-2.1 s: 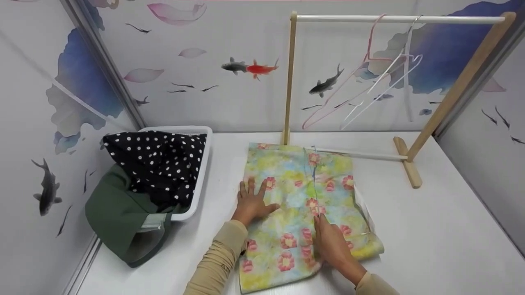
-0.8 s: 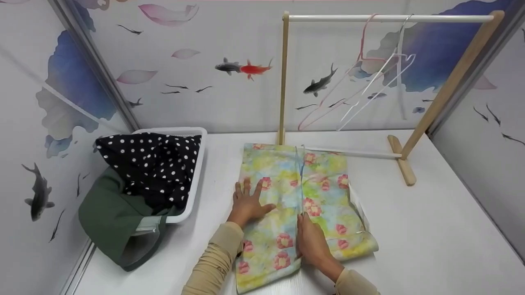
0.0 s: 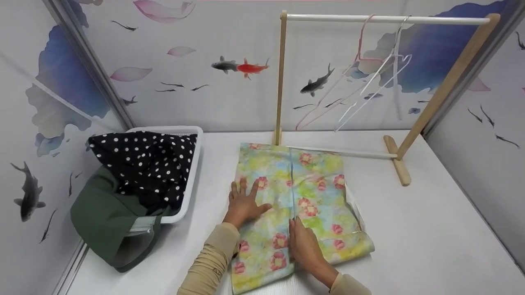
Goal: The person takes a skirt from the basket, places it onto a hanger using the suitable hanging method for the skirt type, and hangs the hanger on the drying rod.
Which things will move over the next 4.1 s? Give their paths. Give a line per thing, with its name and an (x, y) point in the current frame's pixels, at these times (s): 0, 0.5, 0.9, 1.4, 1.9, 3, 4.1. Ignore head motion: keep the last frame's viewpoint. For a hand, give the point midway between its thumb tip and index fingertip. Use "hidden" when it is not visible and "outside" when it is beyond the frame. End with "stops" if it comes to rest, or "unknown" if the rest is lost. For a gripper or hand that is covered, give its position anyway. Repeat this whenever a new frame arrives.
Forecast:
yellow floral skirt: (293, 211) (294, 211) (298, 209) (302, 213) (299, 235) (307, 219) (324, 238)
blue wire hanger: (292, 180) (294, 179) (306, 171) (310, 162) (306, 164) (317, 148) (330, 158)
right hand: (292, 225) (296, 225) (307, 220) (329, 219) (353, 214) (382, 211) (381, 201)

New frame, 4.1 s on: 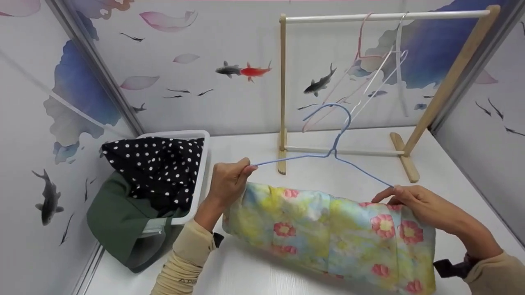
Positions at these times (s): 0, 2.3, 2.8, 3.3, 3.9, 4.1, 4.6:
yellow floral skirt: (330, 235) hidden (425, 142) (403, 124) (387, 129) stops
blue wire hanger: (333, 156) hidden (484, 53) (442, 45) (424, 62) stops
left hand: (253, 174) (245, 162) (246, 163) (244, 165) (244, 167) stops

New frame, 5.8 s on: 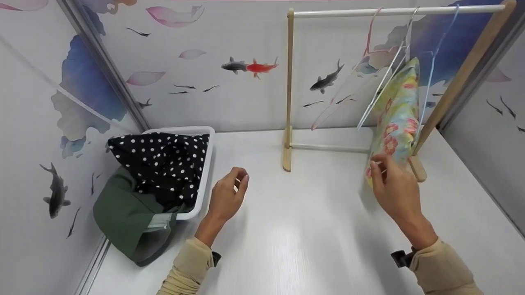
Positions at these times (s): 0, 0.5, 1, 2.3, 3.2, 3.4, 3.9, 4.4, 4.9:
black polka dot skirt: (162, 166) (162, 166) (159, 164) (164, 156) (203, 160) (215, 161) (240, 162) (268, 170) (283, 168)
left hand: (252, 177) (222, 157) (205, 149) (202, 128) (232, 114) (241, 114) (262, 109) (286, 122) (300, 130)
right hand: (374, 163) (363, 178) (355, 183) (354, 201) (350, 202) (349, 202) (347, 201) (352, 198) (369, 192)

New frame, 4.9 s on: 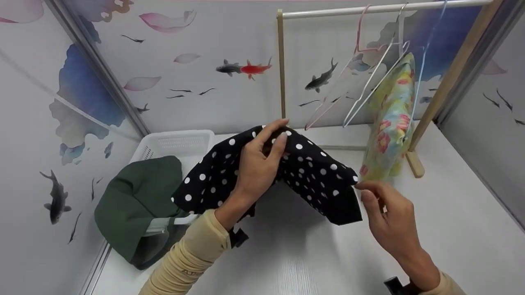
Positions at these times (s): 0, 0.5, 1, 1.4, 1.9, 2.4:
black polka dot skirt: (271, 168) (277, 170) (296, 178) (315, 186) (328, 190) (333, 185)
left hand: (290, 129) (300, 138) (285, 140) (257, 137) (244, 158) (222, 147)
right hand: (362, 189) (347, 187) (371, 154) (376, 152) (387, 151) (419, 144)

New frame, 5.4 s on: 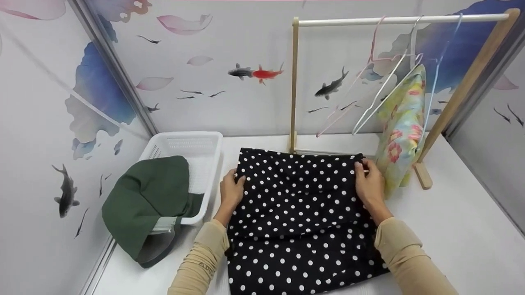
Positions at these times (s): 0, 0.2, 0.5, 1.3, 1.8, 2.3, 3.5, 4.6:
black polka dot skirt: (302, 220) (301, 218) (298, 217) (294, 212) stops
white wire hanger: (393, 83) (393, 83) (393, 83) (393, 83) (393, 83) (393, 83) (393, 83) (404, 76)
left hand: (246, 172) (244, 169) (242, 164) (265, 185) (277, 199) (275, 201) (281, 208) (281, 209)
right hand: (360, 164) (356, 169) (356, 178) (346, 177) (332, 196) (334, 193) (376, 118) (382, 114)

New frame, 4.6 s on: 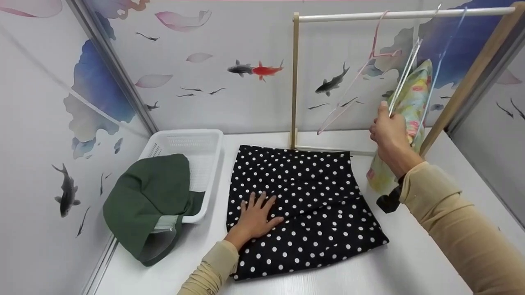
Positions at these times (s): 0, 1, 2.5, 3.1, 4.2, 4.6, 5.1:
black polka dot skirt: (300, 210) (300, 210) (300, 210) (297, 211) (287, 204) (283, 202) (282, 196)
white wire hanger: (407, 72) (395, 109) (369, 166) (363, 168) (360, 169) stops
left hand: (282, 206) (282, 207) (283, 208) (300, 212) (303, 220) (337, 233) (332, 210)
right hand: (384, 110) (378, 162) (380, 213) (378, 216) (371, 219) (366, 218) (365, 221)

